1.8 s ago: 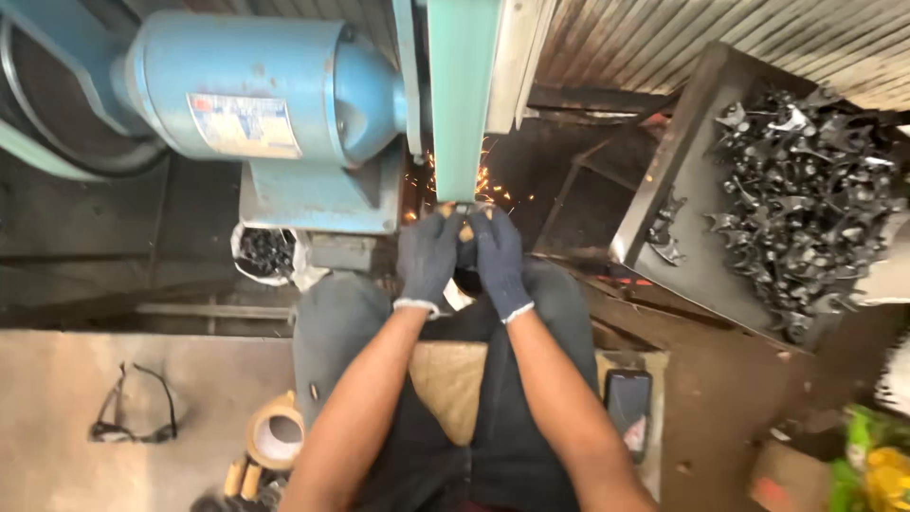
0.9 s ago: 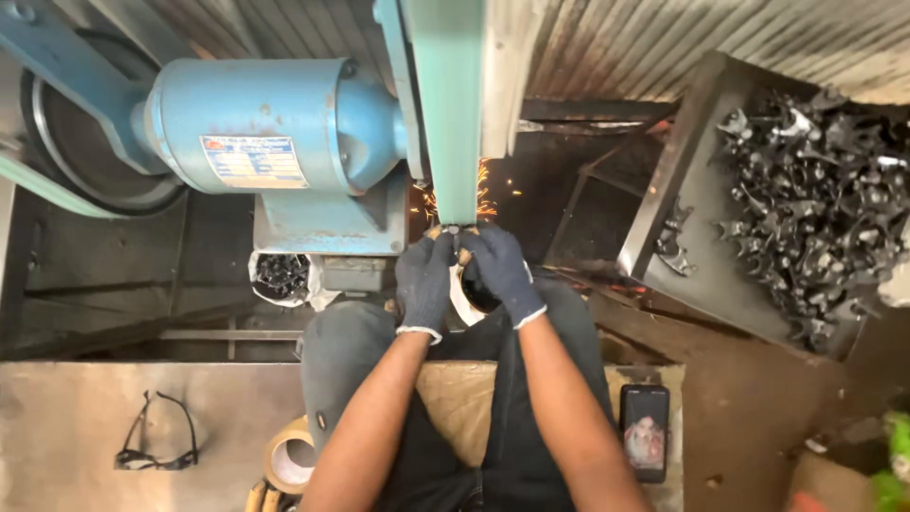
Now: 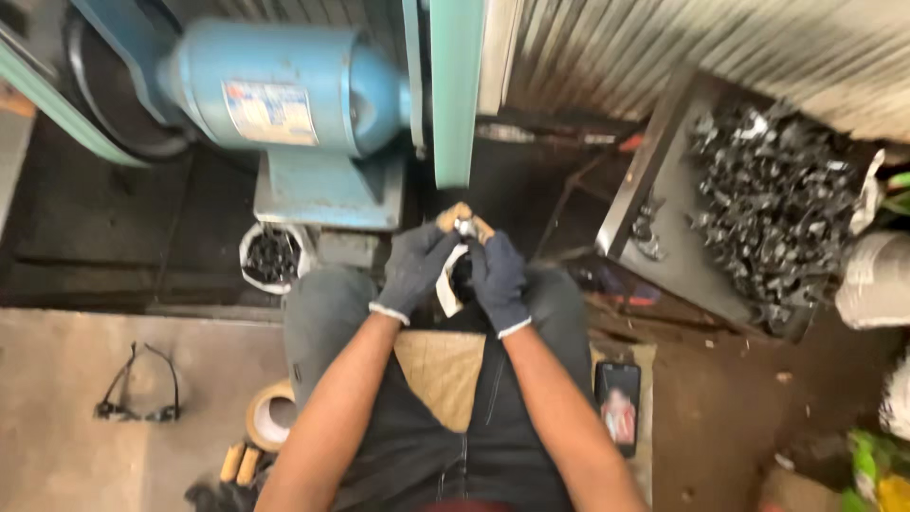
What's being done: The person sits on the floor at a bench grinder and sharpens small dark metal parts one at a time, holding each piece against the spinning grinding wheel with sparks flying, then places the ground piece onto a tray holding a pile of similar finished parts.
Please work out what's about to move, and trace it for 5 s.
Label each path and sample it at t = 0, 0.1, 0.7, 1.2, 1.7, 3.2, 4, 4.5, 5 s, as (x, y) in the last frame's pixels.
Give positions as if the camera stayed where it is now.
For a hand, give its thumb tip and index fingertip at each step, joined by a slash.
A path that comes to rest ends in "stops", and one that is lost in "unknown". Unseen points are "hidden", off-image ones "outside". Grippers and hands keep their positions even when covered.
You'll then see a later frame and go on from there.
small dark forked metal part: (464, 228) (458, 220) (471, 206) (453, 225) (450, 206) (465, 251) (460, 227) (458, 202) (457, 211)
left hand: (458, 233)/(451, 238) (448, 229)/(440, 241) (469, 215)/(459, 225) (439, 226)/(438, 229) (445, 216)/(442, 223) (456, 250)/(466, 258) (452, 233)/(459, 233) (450, 209)/(445, 214) (445, 226)/(457, 237)
right hand: (472, 239)/(478, 234) (465, 238)/(465, 230) (477, 216)/(473, 217) (465, 233)/(461, 236) (460, 215)/(457, 214) (458, 276)/(453, 236) (458, 248)/(454, 215) (454, 226)/(450, 198) (450, 225)/(446, 221)

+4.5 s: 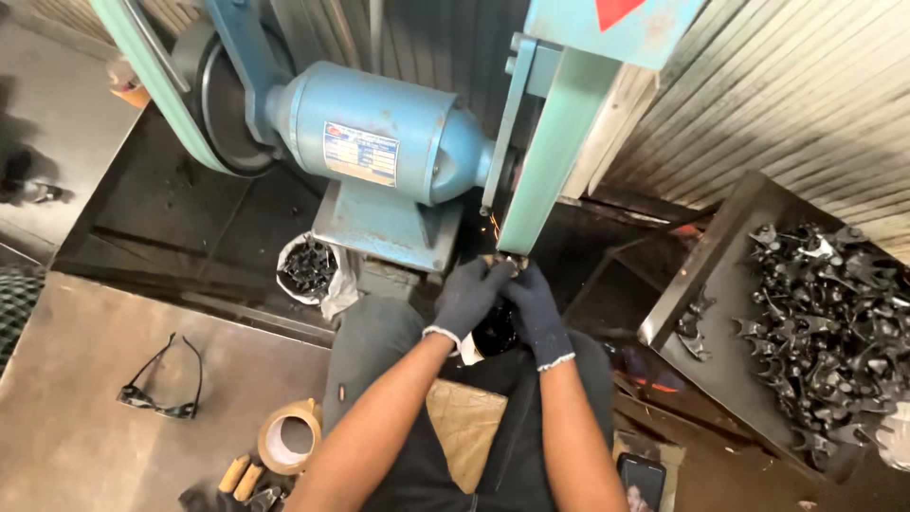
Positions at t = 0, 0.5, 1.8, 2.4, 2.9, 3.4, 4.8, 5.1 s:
small dark forked metal part: (509, 260) (505, 267) (528, 262) hidden hidden hidden hidden hidden
small dark forked metal part: (700, 306) (700, 306) hidden hidden (534, 306) (503, 288) (540, 273) (519, 288)
left hand: (501, 266)/(493, 268) (490, 279)/(499, 292) (517, 288)/(526, 278) (548, 343)/(545, 334) (524, 317)/(523, 309) (497, 280)/(485, 281) (528, 279)/(518, 282) (517, 290)/(507, 283)
right hand: (502, 283)/(502, 254) (496, 280)/(492, 275) (546, 259)/(543, 250) (705, 275)/(720, 277) (527, 310)/(534, 290) (510, 281)/(502, 277) (547, 282)/(541, 272) (524, 300)/(524, 290)

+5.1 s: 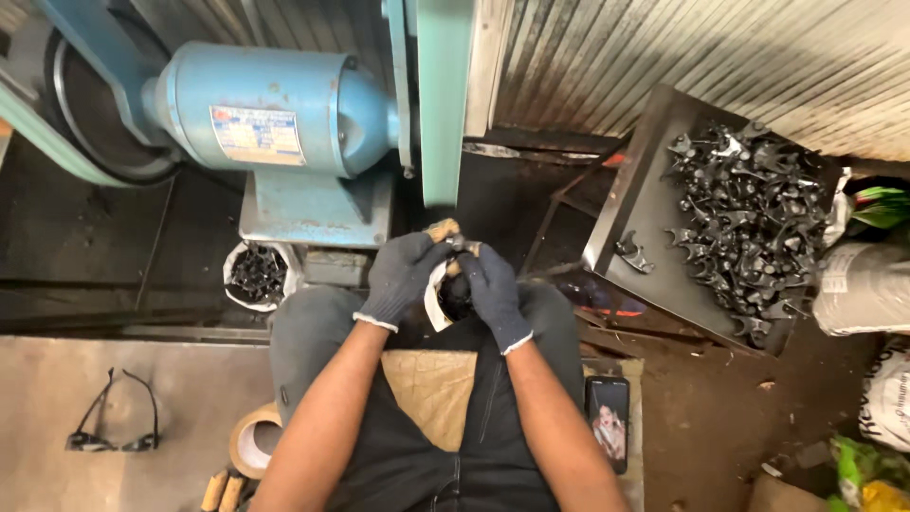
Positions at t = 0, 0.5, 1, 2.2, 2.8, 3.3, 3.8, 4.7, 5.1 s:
small dark forked metal part: (458, 245) (439, 229) (460, 224) (450, 231) (482, 227) (454, 266) (446, 231) (446, 226) (447, 244)
left hand: (455, 247)/(447, 243) (433, 230)/(432, 243) (451, 234)/(446, 234) (440, 236)/(432, 245) (466, 233)/(463, 235) (445, 268)/(453, 274) (433, 238)/(441, 245) (438, 236)/(429, 241) (433, 252)/(444, 253)
right hand: (468, 256)/(466, 247) (450, 238)/(446, 238) (466, 238)/(466, 237) (460, 234)/(456, 240) (484, 238)/(484, 227) (450, 290)/(446, 250) (439, 234)/(431, 234) (438, 246)/(435, 222) (440, 258)/(434, 240)

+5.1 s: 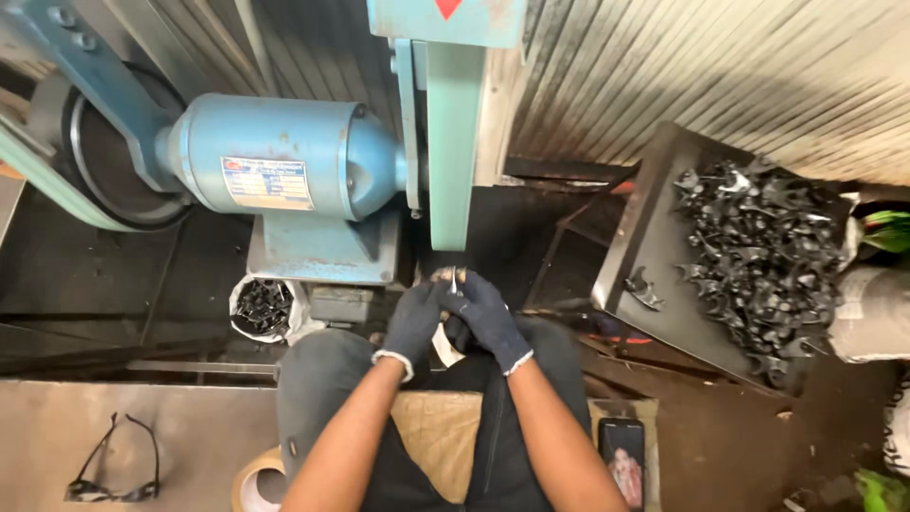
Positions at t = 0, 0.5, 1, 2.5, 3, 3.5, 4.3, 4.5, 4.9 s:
small dark forked metal part: (454, 280) (463, 276) (484, 249) hidden hidden hidden hidden hidden hidden
small dark forked metal part: (646, 296) (646, 296) (646, 296) (646, 296) (662, 288) (627, 307) (449, 285) (432, 265) (494, 261)
left hand: (440, 289)/(451, 289) (447, 280)/(450, 281) (464, 279)/(472, 273) (519, 413)/(529, 376) (514, 410)/(506, 393) (504, 377)/(503, 352) (436, 281)/(422, 291) (424, 278)/(420, 280) (478, 270)/(478, 269)
right hand: (447, 295)/(441, 277) (457, 291)/(456, 266) (479, 251)/(479, 237) (703, 421)/(720, 418) (646, 301)/(677, 285) (599, 307)/(609, 296) (452, 284)/(449, 281) (445, 280)/(445, 276) (498, 276)/(495, 267)

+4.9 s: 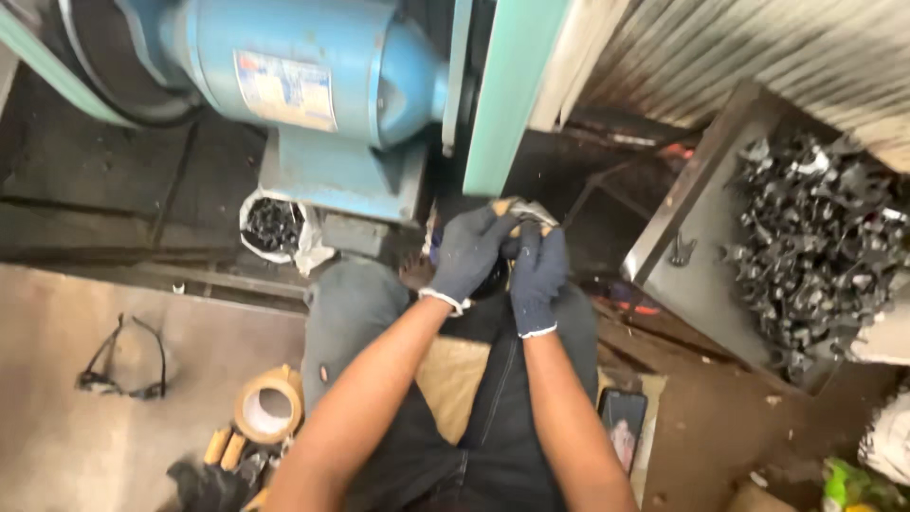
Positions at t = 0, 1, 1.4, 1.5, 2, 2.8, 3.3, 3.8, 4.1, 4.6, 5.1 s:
small dark forked metal part: (529, 212) (511, 245) (495, 207) (506, 214) (488, 229) (498, 208) (490, 235) (473, 233) (469, 207) (493, 205) (508, 217)
left hand: (508, 219)/(506, 217) (497, 246)/(483, 246) (487, 211)/(473, 222) (495, 217)/(479, 224) (480, 224)/(476, 227) (491, 210)/(482, 228) (472, 243)/(471, 224) (454, 224)/(435, 238) (459, 219)/(449, 228) (478, 216)/(474, 221) (492, 219)/(482, 226)
right hand: (526, 228)/(524, 218) (511, 251)/(515, 238) (502, 213)/(494, 208) (509, 220)/(506, 210) (494, 235)/(492, 230) (504, 221)/(504, 219) (485, 236)/(480, 232) (478, 236)/(475, 233) (480, 220)/(480, 222) (506, 211)/(499, 211) (507, 230)/(514, 208)

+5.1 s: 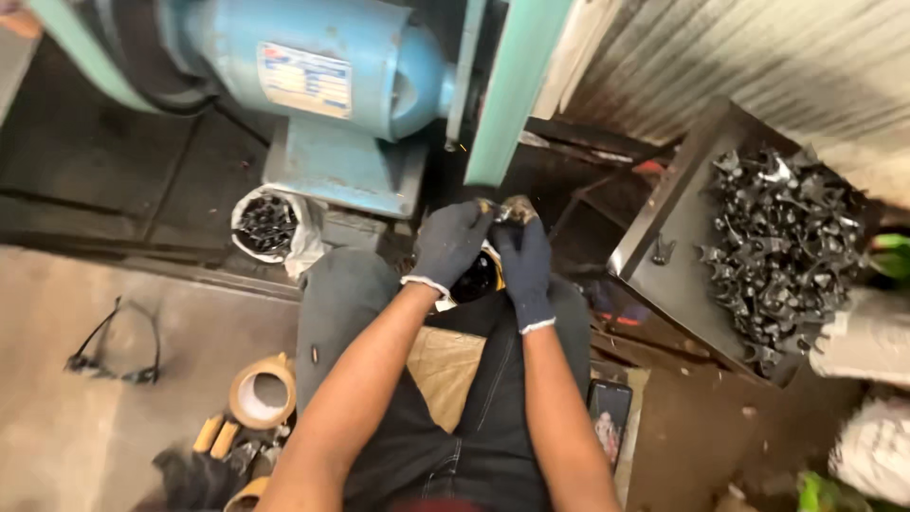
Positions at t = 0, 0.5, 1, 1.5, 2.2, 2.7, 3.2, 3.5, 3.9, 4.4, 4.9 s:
small dark forked metal part: (505, 212) (480, 250) (469, 208) (476, 215) (476, 223) (484, 219) (510, 192) (500, 211) hidden hidden hidden
small dark forked metal part: (661, 252) (661, 252) (661, 252) (661, 252) (661, 252) (661, 252) (661, 252) hidden hidden hidden (476, 227)
left hand: (488, 217)/(477, 225) (472, 245)/(477, 255) (464, 220)/(462, 217) (468, 222)/(469, 220) (464, 227)/(467, 238) (466, 218)/(469, 218) (487, 223)/(498, 222) (490, 232)/(498, 218) (511, 275)/(512, 266) (505, 248)/(501, 235) (468, 219)/(457, 221)
right hand: (501, 228)/(508, 209) (472, 277)/(474, 232) (468, 211)/(459, 205) (470, 229)/(467, 207) (470, 239)/(463, 217) (476, 236)/(476, 210) (506, 199)/(511, 185) (516, 209)/(514, 191) (666, 248)/(678, 240) (465, 211)/(469, 198) (482, 222)/(474, 219)

